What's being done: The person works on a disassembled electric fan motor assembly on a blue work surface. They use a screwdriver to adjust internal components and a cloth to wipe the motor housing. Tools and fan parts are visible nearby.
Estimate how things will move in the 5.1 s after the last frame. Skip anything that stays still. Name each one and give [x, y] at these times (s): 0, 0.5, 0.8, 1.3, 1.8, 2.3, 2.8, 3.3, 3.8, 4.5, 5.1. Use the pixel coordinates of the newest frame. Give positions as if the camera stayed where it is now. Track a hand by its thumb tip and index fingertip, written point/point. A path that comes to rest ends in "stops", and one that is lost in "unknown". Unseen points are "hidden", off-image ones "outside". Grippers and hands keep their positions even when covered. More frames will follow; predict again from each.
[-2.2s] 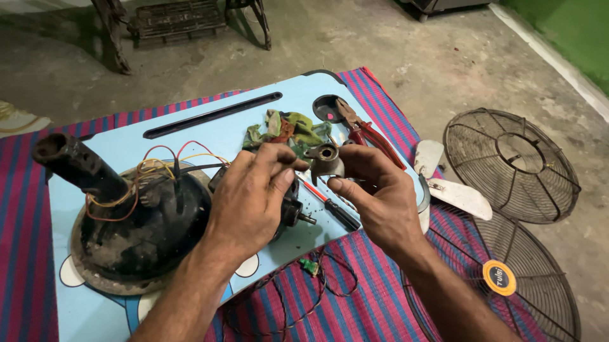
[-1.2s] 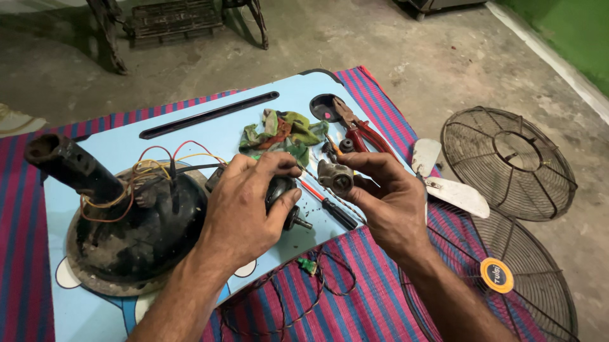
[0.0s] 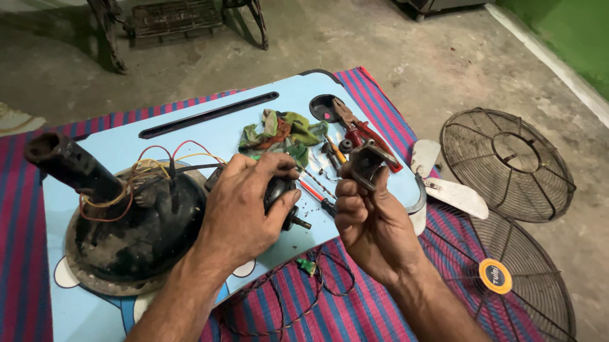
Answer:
metal U-shaped bracket: [366, 163] [369, 166] [351, 179] [312, 195] [312, 187] [311, 187] [312, 184] stops
screwdriver with black handle and red shaft: [322, 200] [322, 200] [322, 200] [322, 200] [322, 200] [348, 197] [433, 229] hidden hidden hidden [375, 222]
left hand: [296, 195]/[291, 165] [297, 196]/[291, 166] [305, 198]/[296, 148] [313, 215]/[313, 164] [315, 216]/[306, 170] [309, 213]/[306, 169] [315, 209]/[307, 167] [314, 208]/[305, 165] stops
right hand: [390, 172]/[347, 171] [397, 173]/[346, 179] [380, 163]/[339, 192] [318, 172]/[309, 213] [333, 231]/[341, 201] [347, 204]/[354, 191] [463, 245]/[480, 227] [382, 237]/[407, 222] [369, 234]/[393, 219] [364, 227]/[391, 213] [373, 230]/[398, 215]

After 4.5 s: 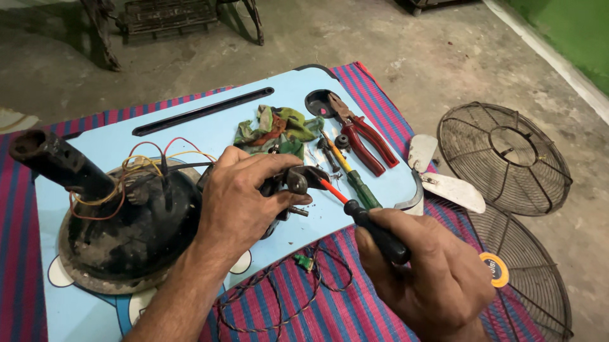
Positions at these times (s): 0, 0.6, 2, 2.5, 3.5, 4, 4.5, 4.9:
metal U-shaped bracket: [304, 179] [304, 177] [300, 181] [300, 181] [298, 183] [298, 184] [295, 183] [287, 180]
screwdriver with black handle and red shaft: [356, 211] [353, 213] [359, 212] [371, 214] [366, 223] [365, 212] [380, 207] [390, 209]
right hand: [358, 223]/[385, 208] [367, 225]/[392, 210] [364, 220]/[391, 206] [381, 218]/[407, 212] [369, 228]/[397, 220] [356, 222]/[387, 211] [372, 217]/[398, 208] [361, 220]/[386, 208]

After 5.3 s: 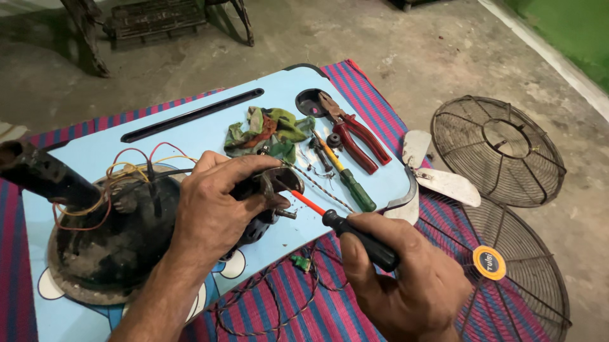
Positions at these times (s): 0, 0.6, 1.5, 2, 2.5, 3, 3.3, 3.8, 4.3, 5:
screwdriver with black handle and red shaft: [333, 219] [329, 218] [328, 214] [342, 210] [339, 220] [340, 226] [336, 229] [366, 227] [330, 222] [334, 219]
right hand: [344, 231]/[363, 215] [340, 226]/[359, 214] [336, 222]/[356, 209] [365, 208]/[371, 206] [352, 224]/[372, 214] [353, 231]/[375, 220] [350, 232]/[368, 220] [366, 236]/[393, 227] [329, 234]/[334, 218] [333, 231]/[339, 212]

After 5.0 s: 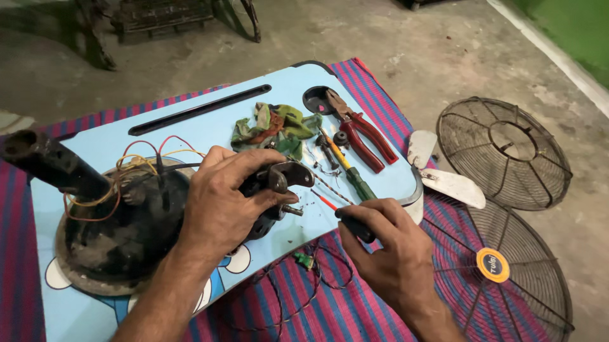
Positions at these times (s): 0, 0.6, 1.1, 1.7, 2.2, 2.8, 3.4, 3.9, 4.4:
screwdriver with black handle and red shaft: [343, 215] [355, 178] [336, 168] [349, 161] [361, 164] [363, 158] [378, 185] [377, 172] [376, 190]
right hand: [341, 227]/[347, 208] [345, 178]/[355, 169] [321, 181]/[330, 166] [329, 180]/[334, 170] [331, 182]/[329, 176] [333, 180]/[339, 170] [321, 192]/[330, 186] [327, 190]/[327, 184] [326, 191]/[324, 181]

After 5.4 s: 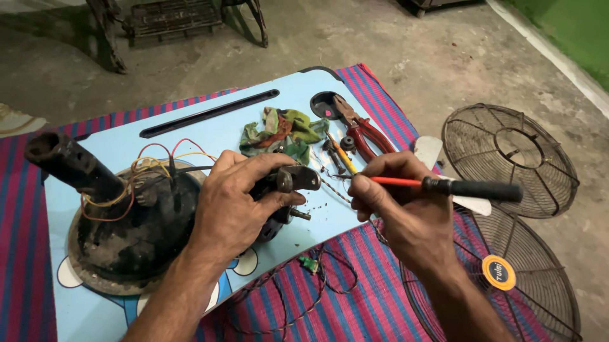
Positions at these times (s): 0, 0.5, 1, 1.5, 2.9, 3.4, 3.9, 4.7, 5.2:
screwdriver with black handle and red shaft: [430, 185] [364, 224] [325, 242] [334, 233] [344, 224] [354, 221] [352, 219] [396, 214] [417, 182]
right hand: [360, 183]/[365, 176] [327, 205]/[331, 190] [308, 218]/[315, 198] [314, 212]/[319, 190] [320, 208]/[321, 189] [327, 202]/[321, 188] [325, 204]/[321, 190] [354, 209]/[360, 202] [391, 185]/[388, 184]

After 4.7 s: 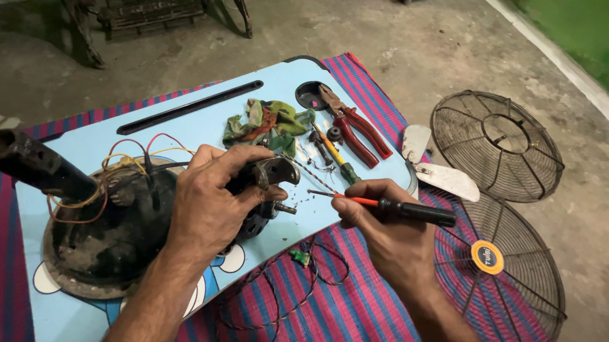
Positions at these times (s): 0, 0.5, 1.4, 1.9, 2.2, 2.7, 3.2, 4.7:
screwdriver with black handle and red shaft: [384, 205] [405, 172] [419, 188] [353, 239] [338, 233] [336, 220] [338, 223] [340, 226]
right hand: [342, 201]/[348, 194] [378, 176]/[376, 175] [382, 192]/[368, 194] [315, 214]/[306, 202] [305, 208]/[308, 192] [305, 202]/[308, 189] [305, 204]/[306, 192] [307, 205]/[305, 196]

